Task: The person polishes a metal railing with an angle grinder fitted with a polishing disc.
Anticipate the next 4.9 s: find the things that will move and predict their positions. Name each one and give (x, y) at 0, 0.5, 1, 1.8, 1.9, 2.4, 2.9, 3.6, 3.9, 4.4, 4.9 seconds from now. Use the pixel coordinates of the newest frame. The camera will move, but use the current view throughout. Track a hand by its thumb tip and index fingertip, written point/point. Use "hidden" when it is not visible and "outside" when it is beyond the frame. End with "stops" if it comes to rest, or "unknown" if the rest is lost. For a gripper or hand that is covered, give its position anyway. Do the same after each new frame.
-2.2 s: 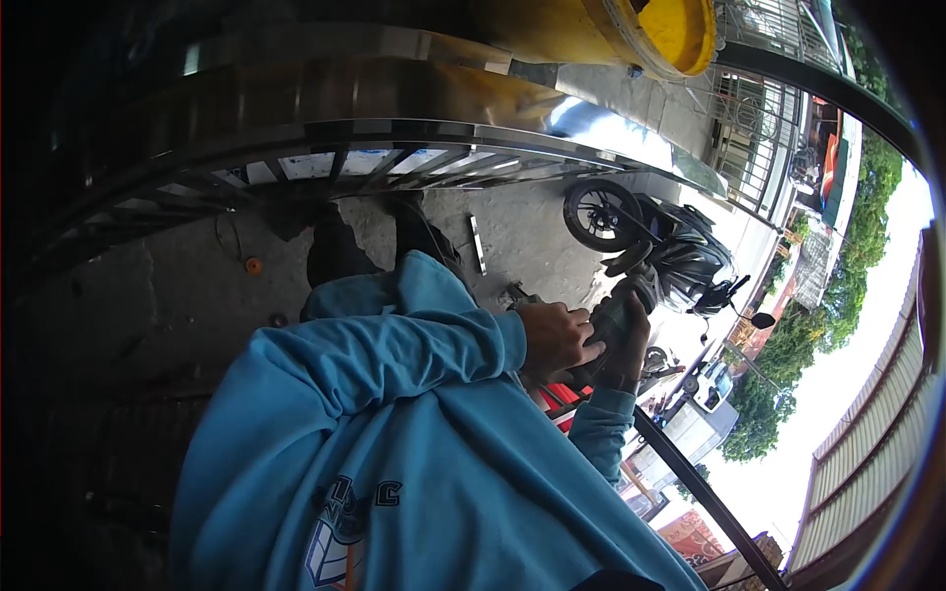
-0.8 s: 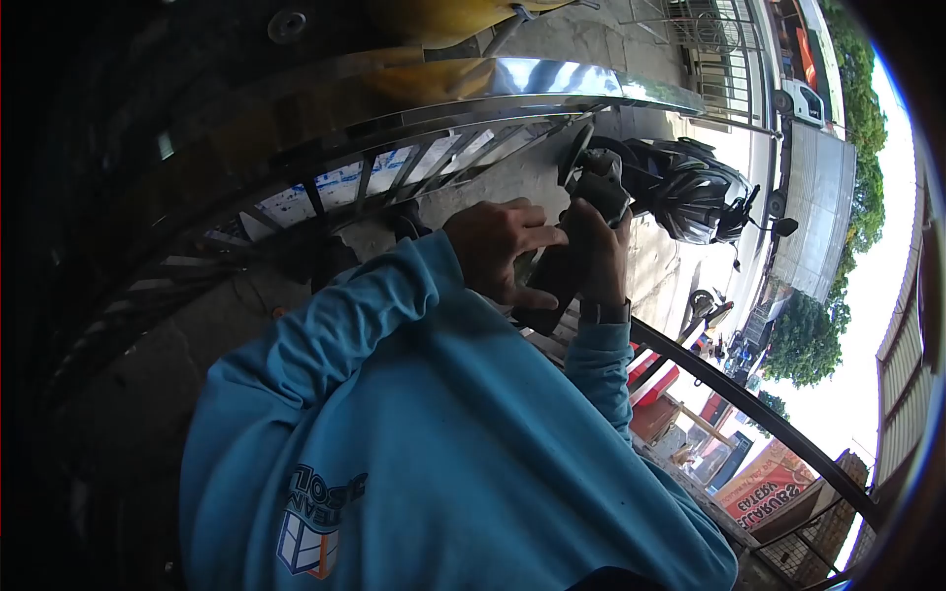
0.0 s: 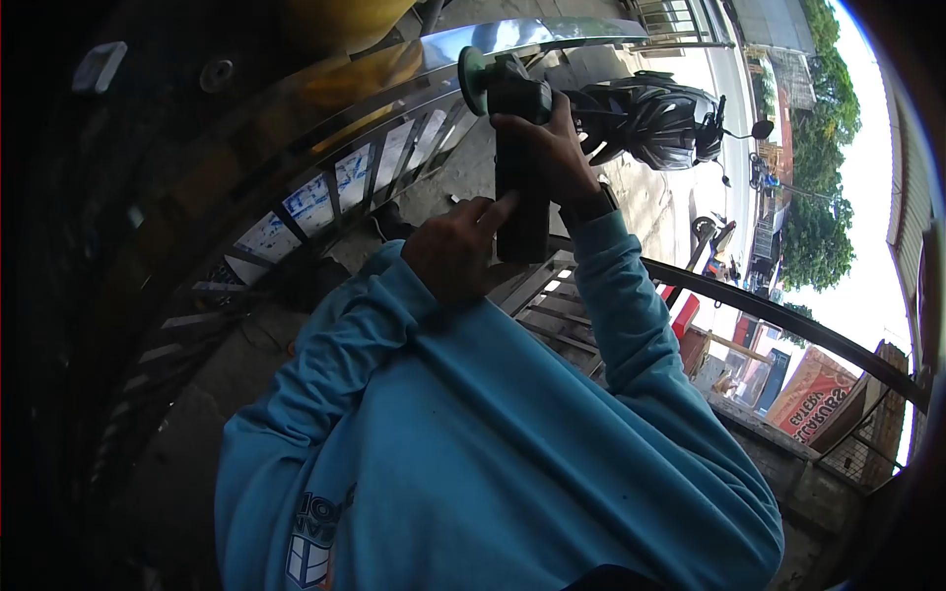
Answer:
angle grinder with green polishing disc: (519, 152) (505, 123) (491, 114) (488, 105) (481, 100) (506, 81) (498, 61) (502, 59) (503, 59) (490, 72) (491, 82)
green polishing compound block: (481, 233) (476, 241) (469, 231) (481, 220) (474, 215) (509, 192) (508, 171) (513, 168) (513, 171) (506, 187) (499, 202)
left hand: (514, 270)/(520, 189) (537, 178)/(443, 105) (528, 163)/(436, 98) (525, 136)/(439, 94) (516, 129)/(432, 90) (524, 103)/(474, 78) (496, 65)/(458, 61) (505, 64)/(466, 59) (507, 67)/(475, 54) (515, 75)/(467, 69) (523, 93)/(452, 84)
right hand: (504, 115)/(533, 97) (467, 112)/(482, 57) (455, 106)/(470, 49) (453, 102)/(470, 48) (447, 98)/(466, 49) (471, 85)/(479, 41) (461, 72)/(465, 25) (468, 71)/(465, 27) (470, 67)/(464, 29) (454, 71)/(453, 51) (459, 79)/(456, 45)

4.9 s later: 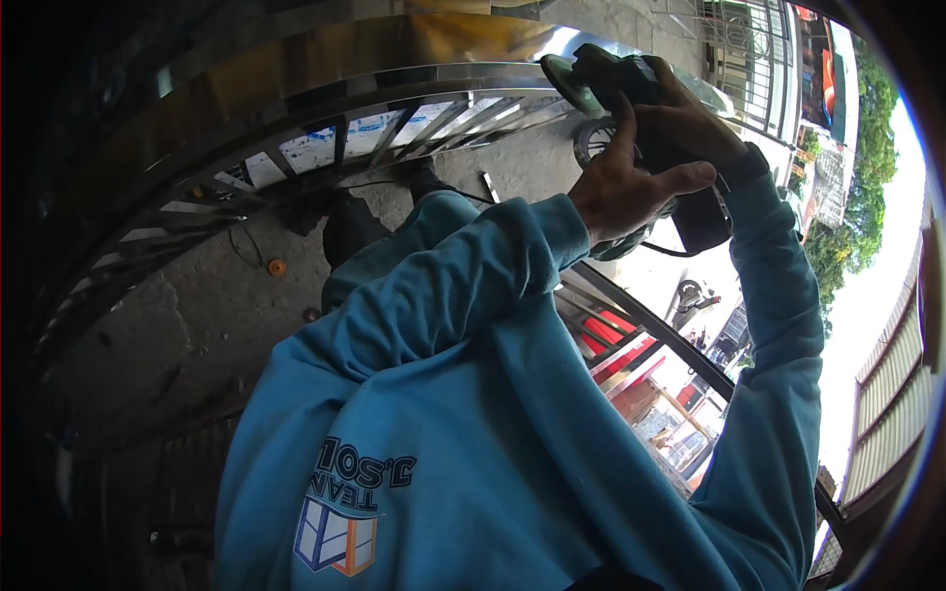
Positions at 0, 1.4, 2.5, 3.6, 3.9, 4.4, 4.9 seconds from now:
angle grinder with green polishing disc: (656, 133) (656, 135) (687, 128) (552, 86) (678, 118) (615, 94) (620, 116)
green polishing compound block: (621, 245) (618, 238) (663, 185) (563, 244) (557, 246) (537, 259) (488, 242)
left hand: (707, 183)/(613, 107) (703, 175)/(631, 108) (711, 140)/(658, 98) (599, 160)/(579, 140) (579, 174)/(580, 187) (551, 202)/(551, 218) (529, 252)/(506, 210)
right hand: (627, 110)/(626, 70) (626, 119)/(612, 100) (664, 106)/(672, 80) (526, 91)/(540, 17) (665, 109)/(684, 75) (596, 87)/(613, 35) (603, 103)/(626, 56)

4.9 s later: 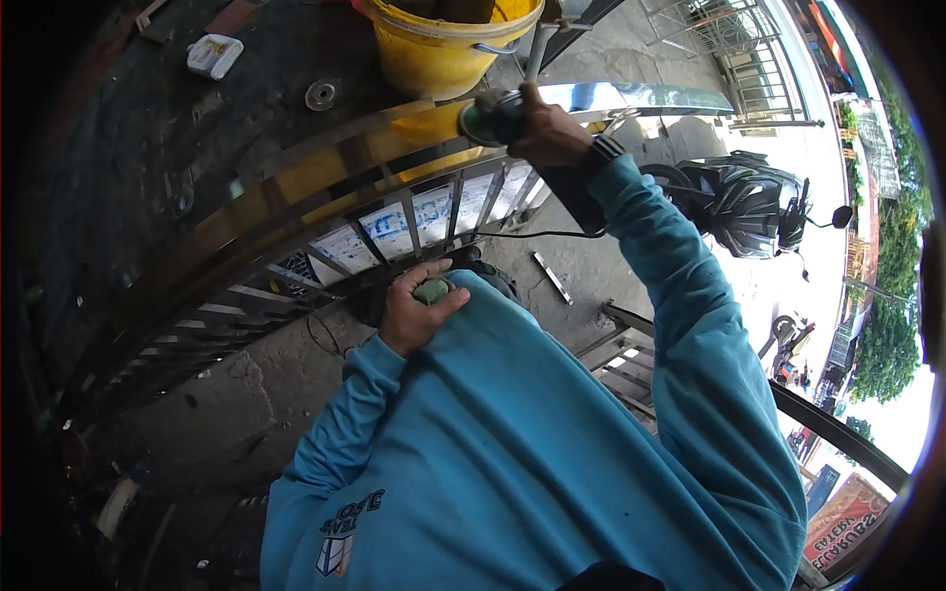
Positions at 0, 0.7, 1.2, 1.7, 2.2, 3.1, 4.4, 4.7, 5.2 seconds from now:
angle grinder with green polishing disc: (540, 152) (601, 262) (552, 294) (531, 292) (447, 275) (490, 289) (369, 216) (443, 162) (635, 137)
green polishing compound block: (432, 291) (530, 304) (466, 291) (395, 276) (353, 187) (422, 329) (402, 341) (413, 320) (310, 302)
left hand: (465, 294)/(450, 264) (545, 326)/(554, 272) (512, 351)/(516, 303) (418, 280)/(414, 254) (295, 160)/(350, 144) (455, 356)/(453, 300) (415, 307)/(349, 234) (430, 293)/(406, 219) (286, 259)/(296, 247)
right hand: (515, 147)/(522, 97) (617, 229)/(609, 230) (573, 259)/(555, 259) (543, 261)/(569, 250) (426, 270)/(483, 216) (500, 253)/(504, 237) (340, 221)/(346, 151) (419, 164)/(424, 105) (611, 129)/(630, 90)

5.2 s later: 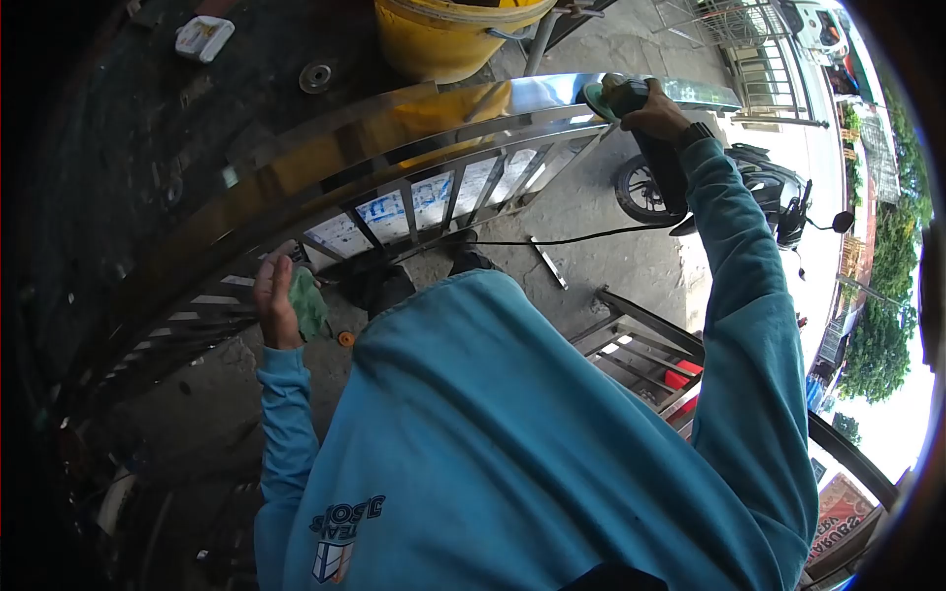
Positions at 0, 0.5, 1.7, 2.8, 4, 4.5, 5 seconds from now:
angle grinder with green polishing disc: (647, 133) (600, 139) (648, 135) (657, 103) (499, 97) (463, 95) (397, 123)
left hand: (281, 257)/(291, 242) (173, 288)/(151, 297) (166, 281)/(140, 302) (169, 281)/(141, 297) (174, 264)/(158, 287) stops
right hand: (623, 124)/(644, 84) (568, 140)/(582, 86) (622, 130)/(631, 79) (633, 106)/(633, 64) (474, 122)/(454, 53) (422, 120)/(389, 61) (374, 147)/(341, 85)

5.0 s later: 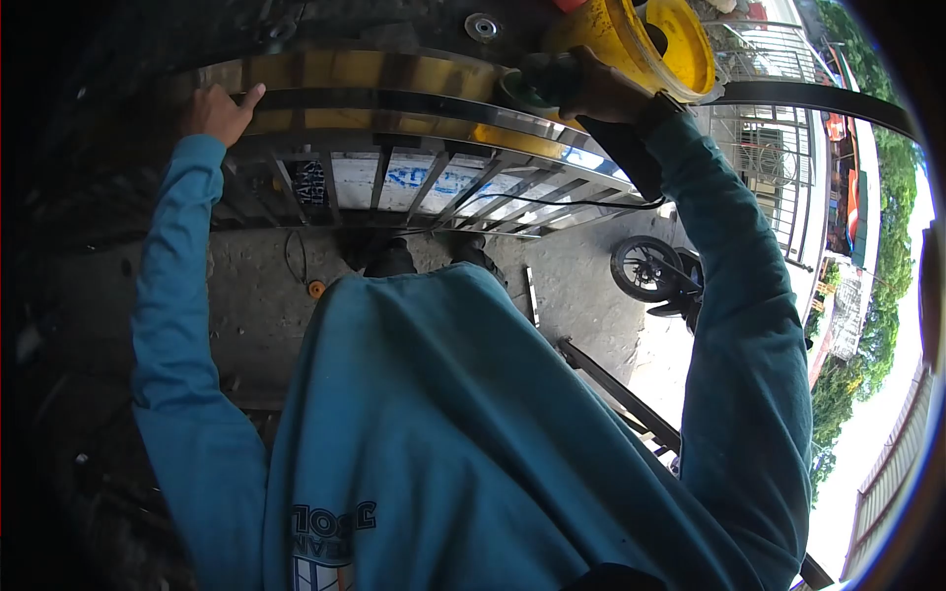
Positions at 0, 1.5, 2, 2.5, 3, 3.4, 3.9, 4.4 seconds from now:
angle grinder with green polishing disc: (591, 111) (547, 122) (639, 186) (524, 163) (638, 238) (646, 218) (653, 216) (656, 223)
left hand: (262, 87)/(218, 106) (252, 125)/(207, 96) (256, 125)/(209, 96) (249, 135)/(203, 91) (334, 168)/(287, 159) (454, 248)/(416, 235) (508, 224)/(477, 212) (508, 234)/(469, 222)
right hand: (563, 115)/(563, 53) (521, 128)/(522, 57) (617, 178)/(642, 130) (522, 172)/(530, 107) (630, 229)/(668, 211) (657, 206)/(668, 223) stops

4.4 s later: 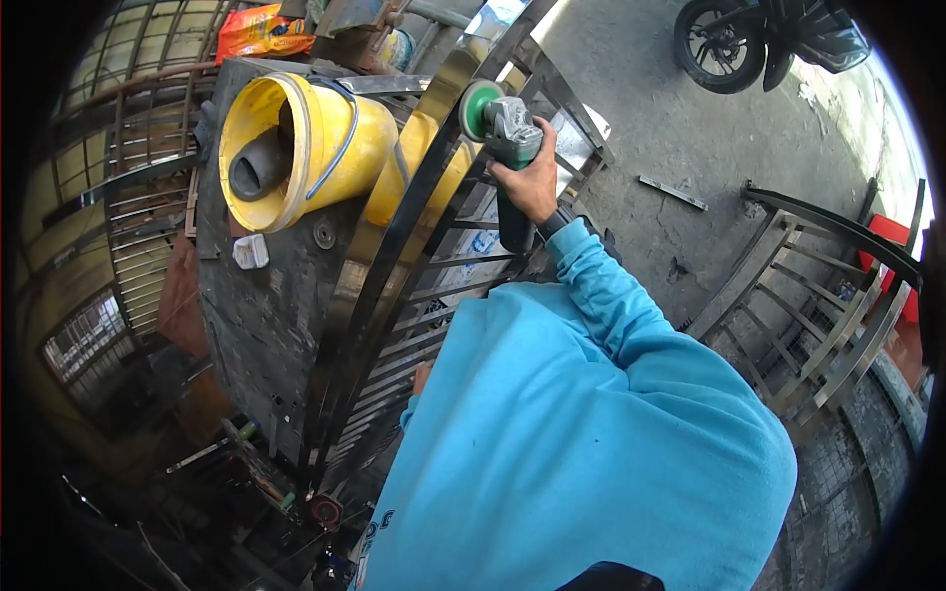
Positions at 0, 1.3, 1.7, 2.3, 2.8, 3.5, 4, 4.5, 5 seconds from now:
angle grinder with green polishing disc: (514, 165) (528, 134) (522, 144) (518, 146) (465, 210) (413, 365) (393, 407) (399, 401) (364, 427)
green polishing compound block: hidden hidden hidden hidden hidden (373, 416) (366, 426) (358, 436) (312, 411)
left hand: (440, 351)/(431, 354) (431, 363)/(424, 375) (436, 366)/(431, 379) (448, 366)/(445, 382) (436, 367)/(445, 385) (392, 423)/(370, 394) (406, 448)/(381, 429) (361, 446)/(358, 416) (290, 412)/(300, 398)
right hand: (494, 161)/(537, 118) (508, 125)/(554, 91) (501, 140)/(545, 103) (500, 137)/(546, 101) (450, 211)/(495, 172) (392, 358)/(415, 332) (378, 385)/(392, 367) (373, 400)/(390, 365) (363, 430)/(340, 405)

